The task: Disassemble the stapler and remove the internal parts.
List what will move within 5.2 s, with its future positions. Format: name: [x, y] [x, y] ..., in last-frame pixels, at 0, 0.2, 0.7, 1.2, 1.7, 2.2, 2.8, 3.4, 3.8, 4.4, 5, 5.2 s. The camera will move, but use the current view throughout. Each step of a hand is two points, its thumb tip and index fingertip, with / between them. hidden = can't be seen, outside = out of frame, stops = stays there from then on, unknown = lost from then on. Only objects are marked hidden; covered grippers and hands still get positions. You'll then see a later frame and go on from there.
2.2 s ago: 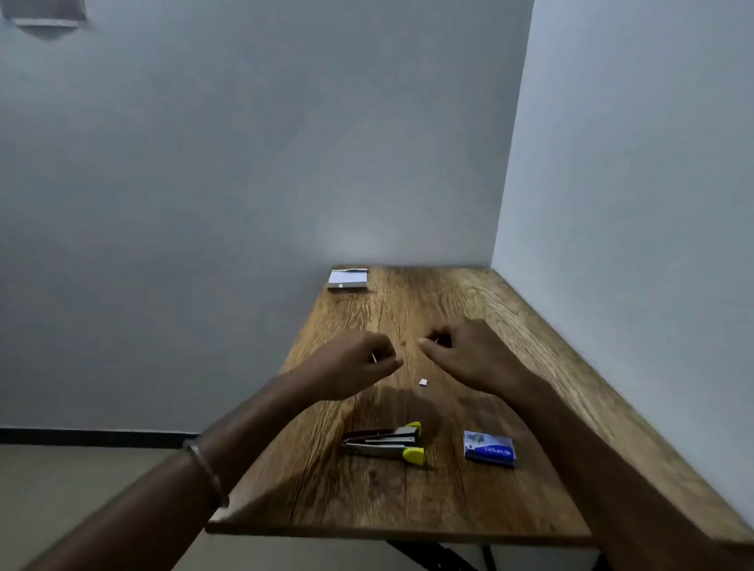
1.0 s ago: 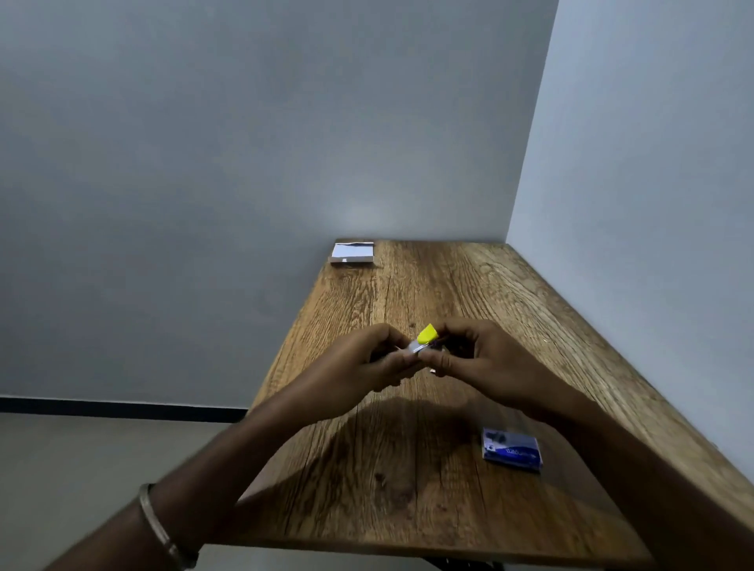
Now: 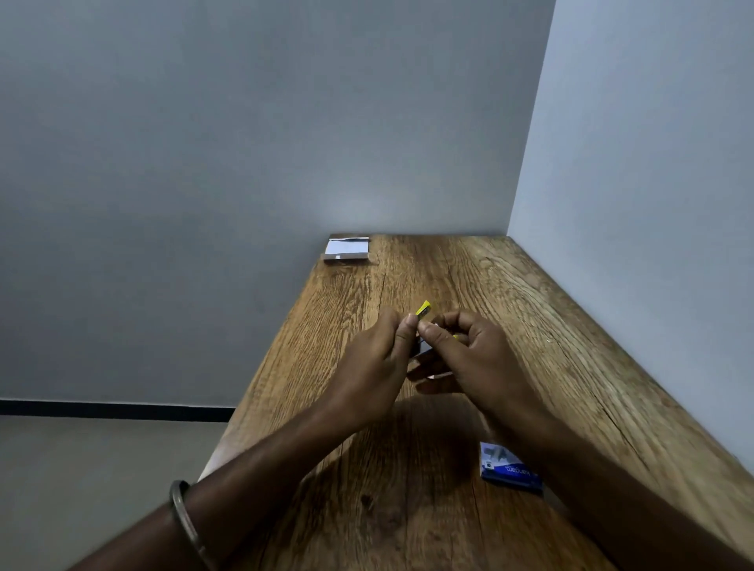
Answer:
metal stapler with yellow tips: [422, 333] [434, 326] [426, 340] [397, 344] [378, 348] [374, 374] [384, 389] [390, 374] [395, 379] [388, 372] [386, 356] [391, 350]
left hand: [415, 316]/[410, 341] [417, 308]/[430, 336] [419, 307]/[418, 340] [375, 287]/[394, 310] [358, 305]/[374, 313] [424, 320]/[421, 344] [430, 321]/[458, 356] [426, 326]/[440, 351] [430, 335]/[437, 354] [415, 330]/[422, 352] [409, 303]/[417, 332] [411, 292]/[422, 317]
right hand: [421, 322]/[416, 330] [421, 320]/[416, 342] [410, 338]/[419, 364] [407, 338]/[416, 362] [364, 403]/[376, 349] [422, 327]/[424, 305] [435, 325]/[429, 325] [441, 329]/[440, 322] [438, 324]/[435, 325] [415, 340]/[416, 342] [423, 329]/[418, 323] [446, 315]/[440, 299]

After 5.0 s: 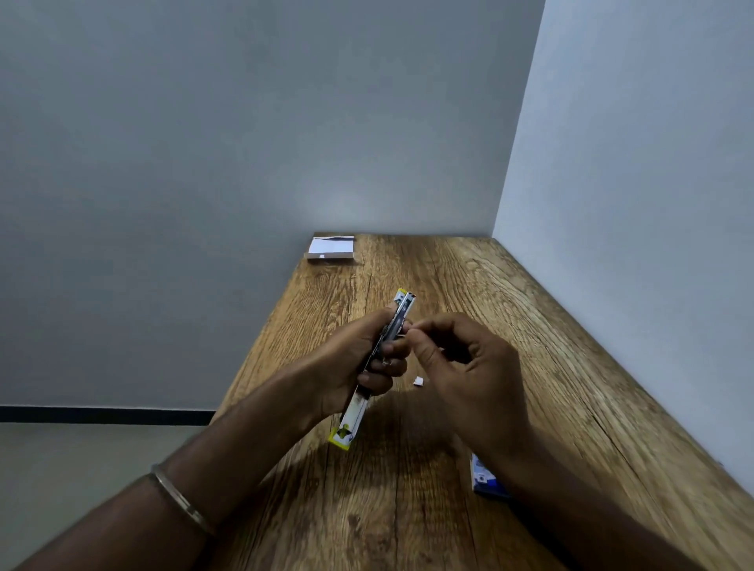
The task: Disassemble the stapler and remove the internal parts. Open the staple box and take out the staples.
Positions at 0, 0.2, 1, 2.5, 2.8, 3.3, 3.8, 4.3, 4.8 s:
metal stapler with yellow tips: [373, 363] [379, 356] [347, 330] [354, 384] [351, 391] [342, 396] [348, 396] [344, 404] [344, 404]
blue staple box: [485, 479] [485, 479] [485, 479] [485, 479] [485, 479] [485, 479] [485, 479] [506, 461] [468, 422]
small staple fragment: hidden hidden [407, 327] hidden hidden hidden hidden [507, 370] [507, 370]
left hand: [399, 307]/[407, 337] [401, 296]/[412, 322] [434, 287]/[415, 317] [395, 353]/[404, 385] [399, 365]/[391, 391] [397, 368]/[392, 381] [393, 365]/[387, 381] [414, 341]/[409, 359] [442, 421]/[438, 415]
right hand: [414, 336]/[409, 330] [437, 320]/[431, 303] [423, 317]/[385, 313] [508, 367]/[488, 369] [499, 352]/[486, 346] [404, 378]/[391, 357] [409, 368]/[403, 354] [491, 477]/[483, 441] [452, 440]/[454, 411]

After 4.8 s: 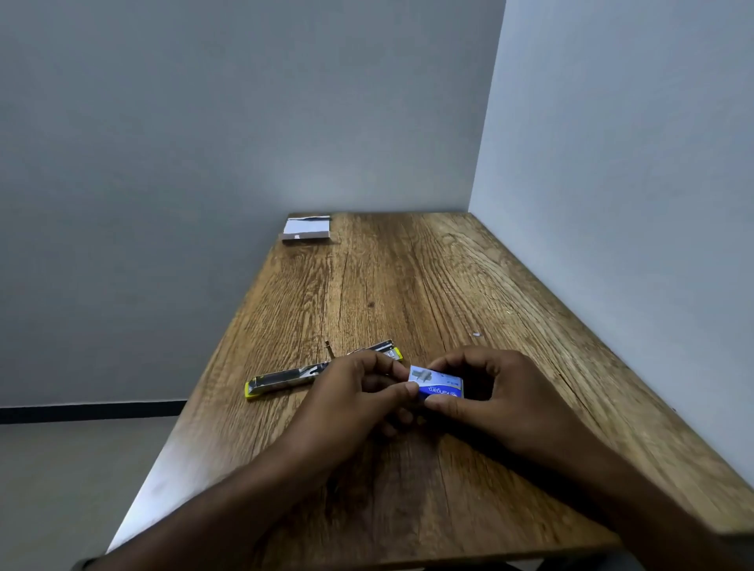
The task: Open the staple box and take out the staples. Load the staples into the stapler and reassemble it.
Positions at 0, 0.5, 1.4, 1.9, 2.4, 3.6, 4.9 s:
metal stapler with yellow tips: [312, 373] [312, 373] [312, 373] [312, 373] [312, 373] [352, 344] [343, 353]
blue staple box: [436, 384] [430, 380] [427, 395] [428, 399] [430, 398] [419, 398] [419, 398]
strip of staples: hidden hidden hidden hidden [470, 352] [415, 326] [363, 348]
left hand: [415, 387]/[412, 382] [407, 383]/[412, 389] [435, 412]/[430, 371] [442, 408]/[439, 374] [441, 405]/[437, 361] [338, 359]/[339, 342] [349, 358]/[349, 340]
right hand: [425, 404]/[426, 377] [432, 409]/[429, 364] [457, 420]/[450, 372] [453, 394]/[446, 392] [480, 353]/[461, 338] [418, 334]/[412, 318] [370, 353]/[365, 340]

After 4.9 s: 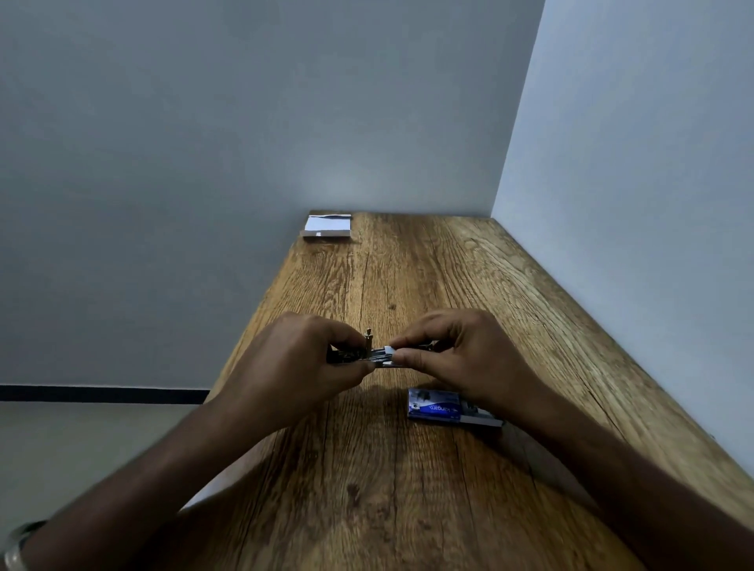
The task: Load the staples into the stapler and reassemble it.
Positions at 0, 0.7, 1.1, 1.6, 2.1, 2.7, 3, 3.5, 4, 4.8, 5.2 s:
metal stapler with yellow tips: [370, 356] [371, 354] [378, 352] [382, 346] [380, 347] [384, 321] [390, 320] [396, 335] [398, 325] [432, 317] [453, 328]
left hand: [375, 360]/[374, 342] [368, 361]/[370, 344] [368, 357]/[369, 345] [377, 351]/[377, 337] [373, 351]/[373, 338] [370, 330]/[369, 322] [385, 329]/[380, 319] [353, 373]/[365, 334] [396, 307]/[394, 291] [392, 293]/[402, 302] [365, 294]/[373, 305]
right hand: [395, 357]/[391, 343] [410, 361]/[397, 347] [436, 351]/[424, 339] [410, 323]/[401, 292] [395, 339]/[389, 324] [432, 318]/[432, 318] [414, 309]/[405, 320] [434, 306]/[429, 316] [423, 305]/[404, 310] [444, 273]/[396, 311] [465, 268]/[420, 310]

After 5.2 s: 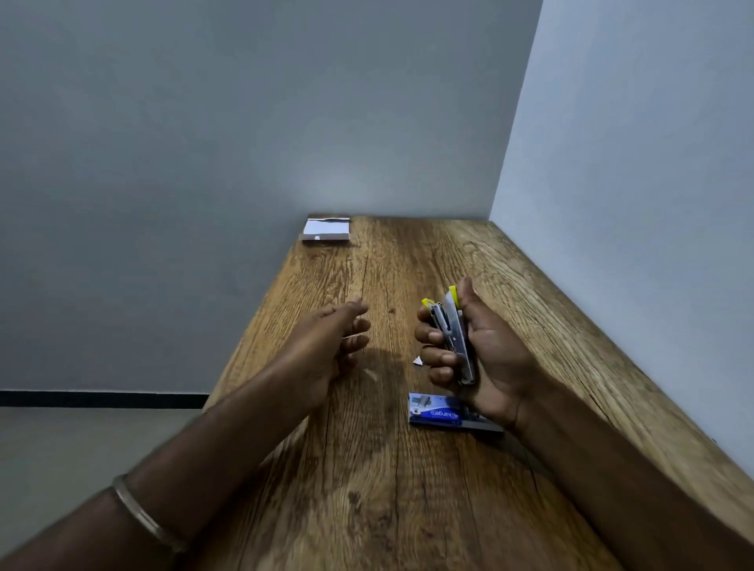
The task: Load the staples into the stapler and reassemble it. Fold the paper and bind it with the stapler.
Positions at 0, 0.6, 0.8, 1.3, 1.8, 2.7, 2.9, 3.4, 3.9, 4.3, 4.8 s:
metal stapler with yellow tips: [452, 333] [459, 335] [452, 331] [442, 302] [461, 304] [439, 314] [440, 326] [440, 349] [455, 354] stops
left hand: [364, 299]/[372, 309] [345, 305]/[359, 313] [347, 305]/[361, 312] [358, 310]/[371, 315] [354, 309]/[369, 315] [314, 240]/[315, 224] [320, 241]/[321, 223] [318, 244]/[319, 219] [313, 242]/[317, 220] [312, 242]/[316, 223] [312, 241]/[311, 241]
right hand: [464, 272]/[420, 315] [463, 278]/[435, 314] [468, 271]/[413, 308] [407, 314]/[407, 319] [427, 309]/[436, 324] [413, 324]/[425, 320] [422, 334]/[417, 316] [423, 366]/[410, 326] [412, 303]/[406, 284] [353, 243]/[354, 222] [342, 241]/[341, 240]

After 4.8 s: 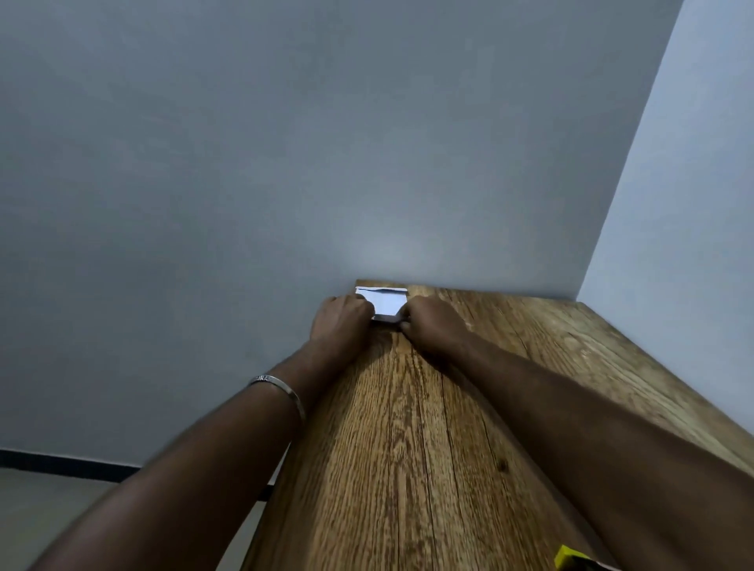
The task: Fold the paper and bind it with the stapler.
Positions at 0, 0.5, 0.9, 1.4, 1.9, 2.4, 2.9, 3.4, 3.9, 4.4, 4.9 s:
white folded paper: [383, 303] [400, 352] [401, 496] [419, 550] [415, 530] [417, 536] [408, 543] [407, 535] [410, 522] [407, 513] [395, 516]
left hand: [366, 321]/[363, 320] [375, 376]/[378, 375] outside/[394, 545] outside outside/[381, 557] outside/[366, 569] outside outside [326, 567]/outside [430, 550]/outside outside
right hand: [403, 323]/[401, 320] [421, 386]/[421, 385] outside/[434, 550] outside outside/[450, 551] outside outside [484, 570]/outside outside outside outside

